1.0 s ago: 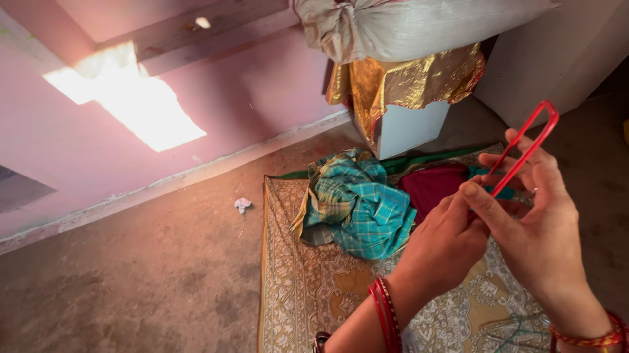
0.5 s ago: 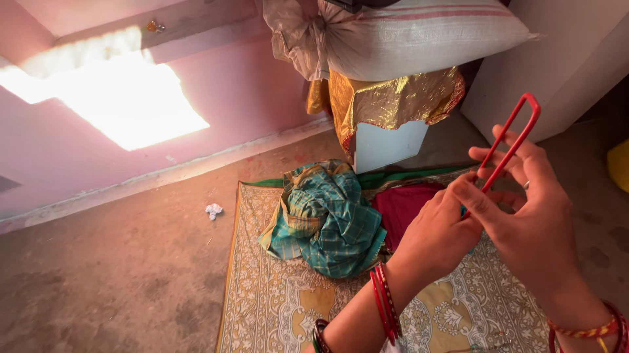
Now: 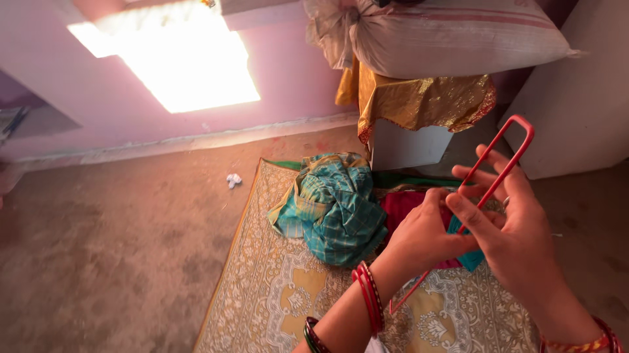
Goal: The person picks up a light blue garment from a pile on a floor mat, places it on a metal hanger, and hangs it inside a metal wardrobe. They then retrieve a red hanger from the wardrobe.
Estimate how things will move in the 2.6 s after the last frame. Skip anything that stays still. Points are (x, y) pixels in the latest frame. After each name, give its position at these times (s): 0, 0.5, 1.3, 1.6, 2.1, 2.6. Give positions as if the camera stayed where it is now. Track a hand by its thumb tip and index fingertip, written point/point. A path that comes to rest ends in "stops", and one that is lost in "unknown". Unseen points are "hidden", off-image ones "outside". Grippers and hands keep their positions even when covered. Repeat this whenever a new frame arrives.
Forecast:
red clothes hanger: (455, 214) (461, 222) (402, 208) (380, 207) (367, 173) (381, 173)
left hand: (481, 238)/(447, 194) (497, 261)/(438, 204) (435, 241)/(377, 189) (379, 200)/(359, 186) (381, 172)/(375, 161) (379, 170)/(375, 151)
right hand: (454, 196)/(480, 148) (476, 189)/(468, 180) (470, 148)/(451, 153) (432, 166)/(436, 171) (392, 162)/(400, 142) (381, 149)/(376, 147)

